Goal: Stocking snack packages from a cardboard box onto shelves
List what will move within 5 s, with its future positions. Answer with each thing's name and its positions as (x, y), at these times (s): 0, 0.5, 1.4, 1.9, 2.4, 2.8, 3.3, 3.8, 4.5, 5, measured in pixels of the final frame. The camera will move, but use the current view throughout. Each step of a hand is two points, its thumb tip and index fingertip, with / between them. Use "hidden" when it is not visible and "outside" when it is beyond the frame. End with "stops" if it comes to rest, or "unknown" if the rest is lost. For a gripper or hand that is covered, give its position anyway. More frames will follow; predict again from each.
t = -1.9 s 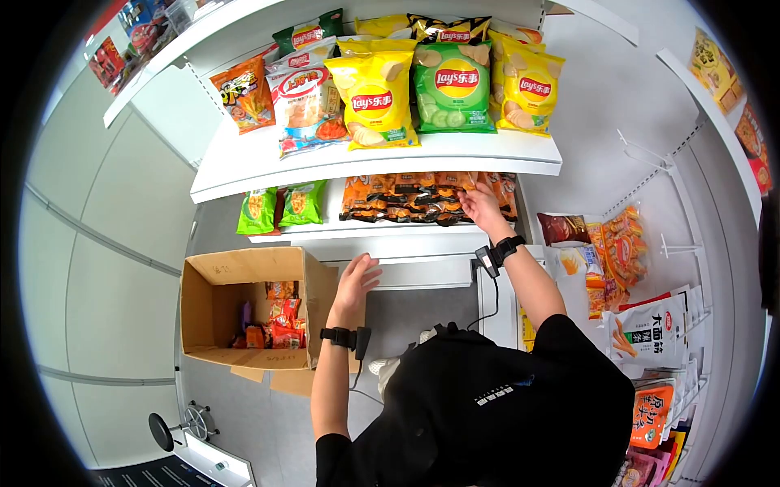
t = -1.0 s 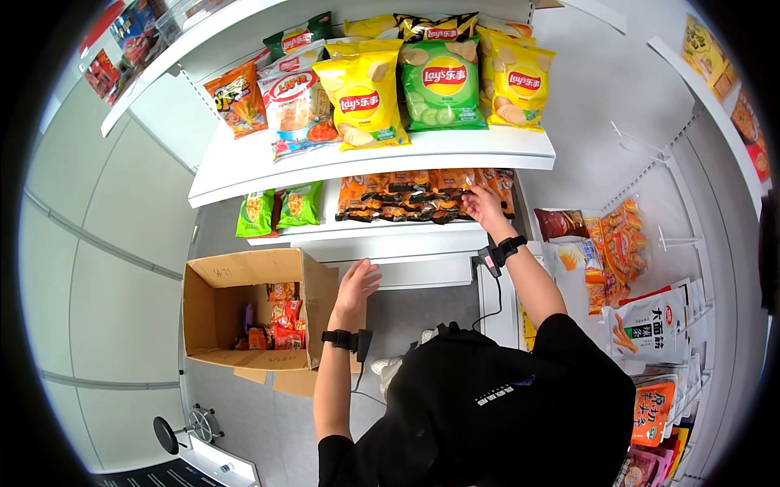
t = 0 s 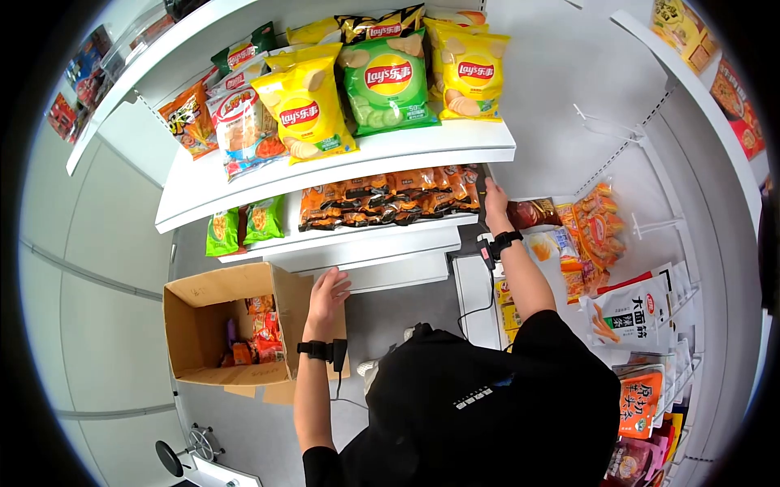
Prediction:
left hand: (333, 272)/(339, 270) (329, 273)/(334, 270) (327, 271)/(332, 268) (321, 274)/(327, 272) (301, 288)/(309, 286) (264, 328)/(273, 326) (236, 374)/(241, 373) (223, 381)/(228, 378) (201, 373)/(208, 373) (196, 375)/(204, 372)
right hand: (488, 178)/(487, 182) (466, 165)/(464, 169) (458, 169)/(462, 172) (465, 170)/(469, 178) (473, 184)/(473, 187) (414, 216)/(414, 220) (305, 252)/(308, 256) (257, 277)/(261, 281) (212, 279)/(215, 282) (210, 307)/(212, 309)

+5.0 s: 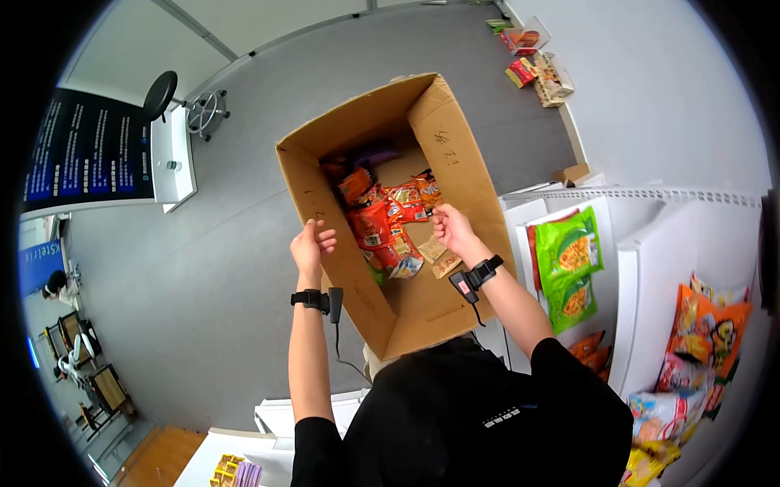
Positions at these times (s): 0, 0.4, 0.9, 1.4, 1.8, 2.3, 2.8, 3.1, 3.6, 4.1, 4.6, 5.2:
orange and black snack bag: (355, 185) (355, 185) (359, 178) (388, 175) (406, 192) (412, 220) (425, 302) (465, 325) (526, 359) (576, 357) (576, 347) (578, 344)
left hand: (311, 219)/(323, 223) (309, 215)/(323, 223) (309, 216)/(324, 228) (310, 216)/(325, 228) (312, 219)/(325, 229) (329, 234)/(343, 237) (413, 317)/(428, 312) (457, 345)/(457, 338) (520, 383)/(521, 371) (503, 377)/(507, 352) (492, 368)/(494, 342) (471, 350)/(475, 331)
right hand: (438, 206)/(436, 213) (376, 186)/(376, 190) (341, 190)/(337, 181) (382, 186)/(385, 183) (412, 193)/(414, 190) (428, 244)/(424, 237) (445, 357)/(443, 342) (474, 384)/(474, 364) (506, 400)/(503, 385) (567, 375)/(566, 366) (570, 358)/(568, 355) (563, 354)/(552, 353)

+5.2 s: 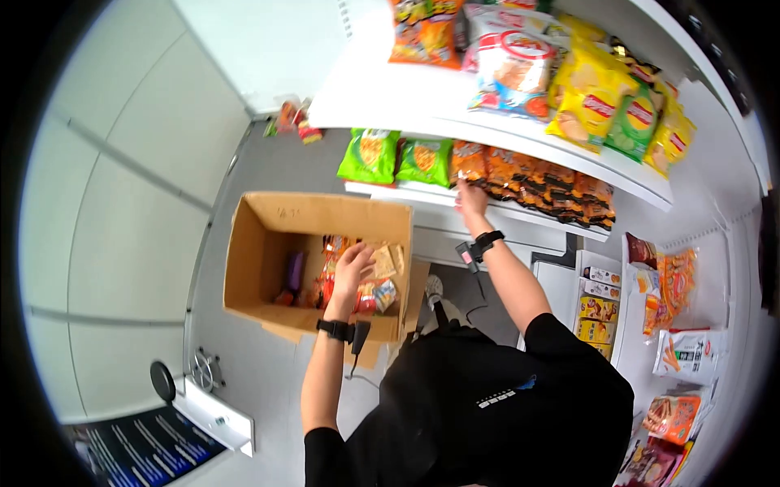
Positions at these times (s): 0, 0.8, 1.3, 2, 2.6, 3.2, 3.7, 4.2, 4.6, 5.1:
red snack bag: (333, 297) (333, 297) (333, 297) (333, 297) (333, 297) (332, 298) (333, 297) (314, 263) (329, 270) (374, 257)
left hand: (367, 251)/(366, 245) (296, 315)/(302, 314) (293, 314)/(301, 311) (285, 320)/(300, 313) (282, 317)/(299, 316) (285, 320)/(302, 318) (285, 319)/(301, 318) (285, 316)/(302, 314) (316, 279)/(324, 271) (360, 265)/(365, 259)
right hand: (458, 179)/(459, 190) (403, 241)/(405, 244) (401, 243)/(405, 243) (369, 235)/(394, 238) (327, 277)/(339, 276) (336, 293)/(344, 285) (337, 299)/(341, 294) (318, 262)/(316, 260) (338, 270)/(331, 265) (394, 269)/(387, 253)

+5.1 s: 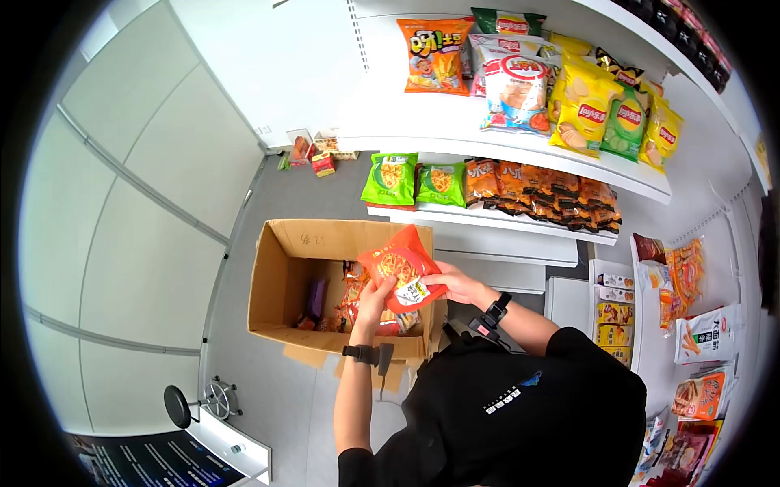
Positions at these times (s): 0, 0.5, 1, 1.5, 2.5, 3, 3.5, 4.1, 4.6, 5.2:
red snack bag: (403, 270) (440, 184) (440, 180) stops
left hand: (391, 278)/(394, 273) (372, 290)/(371, 282) (360, 294)/(358, 287) (363, 293)/(362, 286) (326, 330)/(332, 328) (322, 334)/(331, 332) (319, 334)/(328, 332) stops
right hand: (424, 279)/(415, 266) (450, 198)/(453, 190) (449, 188)/(450, 185) (450, 197)/(447, 200) (426, 247)/(424, 258) (431, 257)/(428, 263) (397, 262)/(407, 264) (353, 265)/(366, 266) (350, 277)/(359, 276) (364, 279)/(366, 270)

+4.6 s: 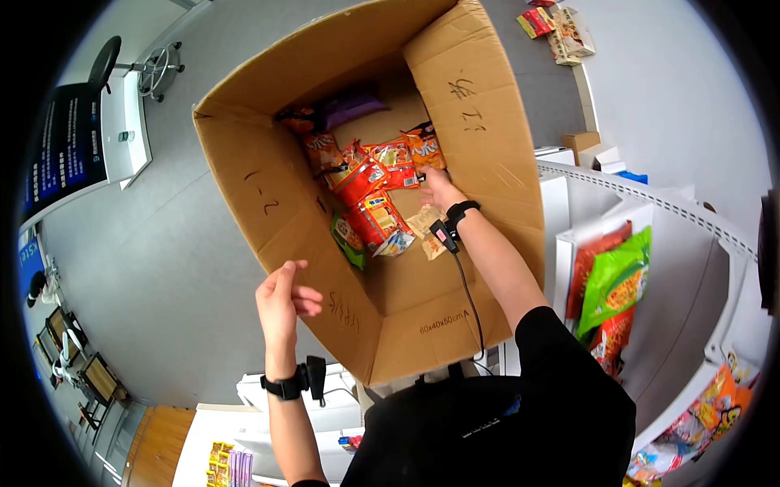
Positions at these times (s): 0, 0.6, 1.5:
orange and black snack bag: (424, 149) (423, 151) (400, 162)
right hand: (418, 167)/(423, 170) (418, 160)/(430, 153) (400, 181)/(413, 176)

